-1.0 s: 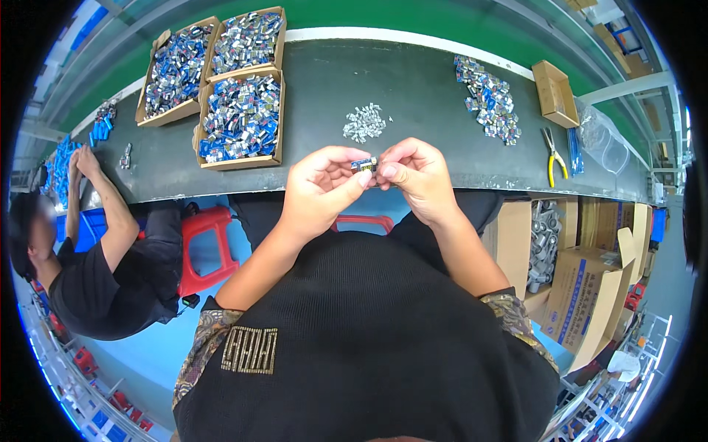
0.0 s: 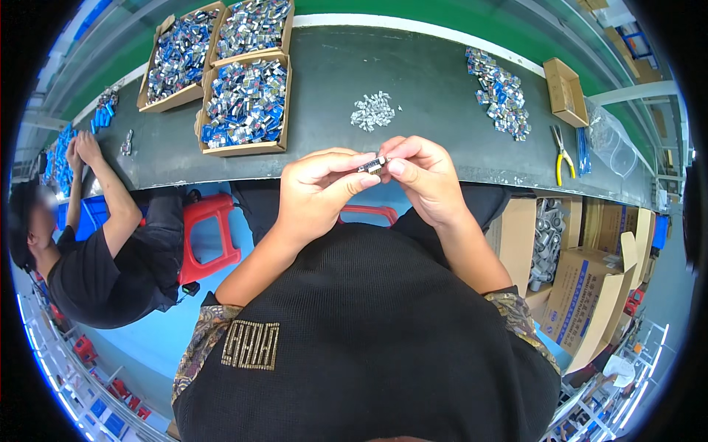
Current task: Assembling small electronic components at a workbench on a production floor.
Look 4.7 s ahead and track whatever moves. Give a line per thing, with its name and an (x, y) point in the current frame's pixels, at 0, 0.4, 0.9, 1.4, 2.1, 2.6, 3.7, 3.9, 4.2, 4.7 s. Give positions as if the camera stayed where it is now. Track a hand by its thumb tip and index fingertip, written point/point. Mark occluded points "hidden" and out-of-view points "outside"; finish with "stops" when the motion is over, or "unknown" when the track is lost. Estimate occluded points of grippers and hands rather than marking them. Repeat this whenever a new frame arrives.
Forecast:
small blue and silver electronic component: (373, 166) (370, 167) (366, 169) (362, 185) (357, 192) (359, 188) (280, 140) hidden hidden hidden
left hand: (369, 181)/(372, 157) (367, 181)/(370, 159) (355, 179)/(357, 167) (352, 188)/(356, 184) (352, 201)/(349, 215) (353, 199)/(356, 207) (283, 153)/(275, 149) (226, 90)/(215, 92) (208, 71)/(199, 85) (372, 184)/(365, 191)
right hand: (393, 163)/(390, 160) (387, 169)/(387, 164) (386, 166)/(378, 162) (367, 198)/(367, 206) (365, 201)/(364, 213) (365, 196)/(366, 207) (379, 183)/(380, 186) (406, 165)/(406, 171) (480, 138)/(481, 136) (509, 141)/(522, 136)

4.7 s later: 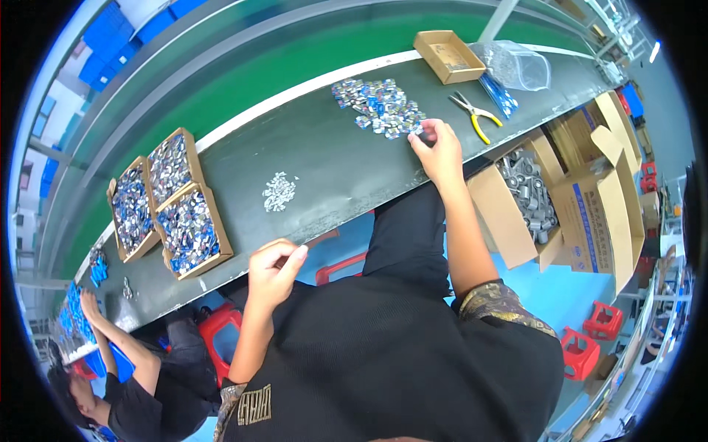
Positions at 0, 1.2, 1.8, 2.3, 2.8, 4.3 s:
small blue and silver electronic component: hidden (277, 224) (279, 221) (289, 231) (285, 233) (303, 260)
left hand: (299, 249)/(299, 257) (269, 227)/(271, 223) (273, 229)/(275, 222) (289, 241)/(285, 234) (286, 241)/(282, 233) (304, 269)/(309, 277)
right hand: (412, 140)/(423, 127) (311, 174)/(306, 166) (301, 188)/(300, 185) (297, 219)/(294, 220) (293, 225)/(290, 225) (314, 264)/(318, 273)

